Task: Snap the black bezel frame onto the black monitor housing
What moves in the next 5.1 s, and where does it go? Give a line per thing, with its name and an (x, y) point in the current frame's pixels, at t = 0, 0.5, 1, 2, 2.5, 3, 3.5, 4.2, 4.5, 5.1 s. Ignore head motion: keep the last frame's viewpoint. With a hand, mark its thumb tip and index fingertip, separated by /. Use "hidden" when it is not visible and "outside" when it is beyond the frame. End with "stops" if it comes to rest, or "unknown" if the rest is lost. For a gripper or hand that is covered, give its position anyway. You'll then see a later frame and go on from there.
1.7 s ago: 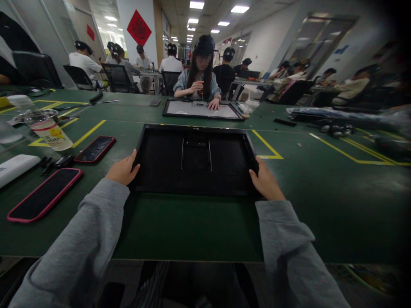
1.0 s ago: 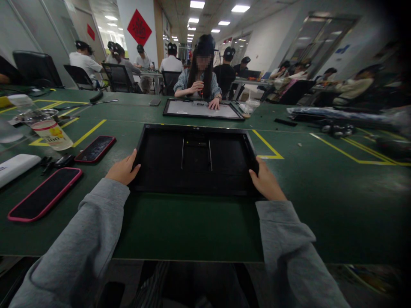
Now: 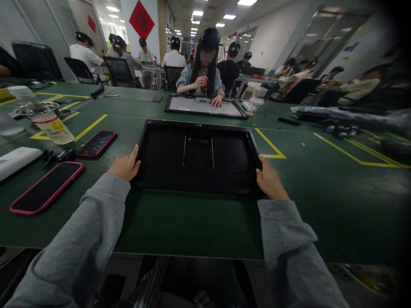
black bezel frame: (198, 156) (198, 156) (198, 156) (198, 156) (198, 157) (199, 149) (212, 124) (200, 148) (199, 154) (199, 156)
left hand: (139, 161)/(137, 145) (139, 160)/(136, 145) (139, 160)/(137, 145) (139, 161)/(136, 146) (139, 160)/(137, 145) (136, 155)/(134, 137) (127, 148)/(114, 124) (139, 155)/(135, 139) (139, 157)/(138, 143) (139, 159)/(139, 144)
right hand: (256, 169)/(259, 155) (259, 169)/(260, 155) (258, 169)/(260, 156) (257, 169)/(259, 156) (259, 169)/(261, 156) (265, 164)/(267, 150) (291, 160)/(310, 140) (266, 165)/(269, 150) (262, 166)/(263, 154) (261, 167)/(261, 156)

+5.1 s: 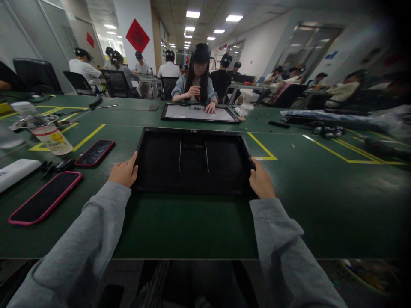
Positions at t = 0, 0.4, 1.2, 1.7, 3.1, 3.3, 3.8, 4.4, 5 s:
right hand: (252, 169)/(252, 159) (251, 169)/(252, 159) (250, 169)/(251, 159) (249, 169)/(251, 159) (244, 170)/(250, 159) stops

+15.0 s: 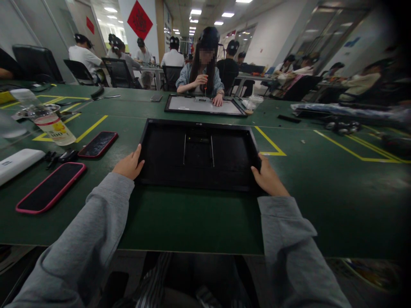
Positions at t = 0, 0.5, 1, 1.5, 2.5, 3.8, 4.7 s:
black bezel frame: (198, 154) (198, 154) (198, 154) (199, 154) (198, 154) (198, 154) (201, 145)
right hand: (252, 166)/(258, 153) (253, 166)/(258, 153) (255, 165)/(260, 154) (255, 165)/(260, 155) (255, 166)/(260, 154) (252, 167)/(258, 154) (266, 161)/(269, 148)

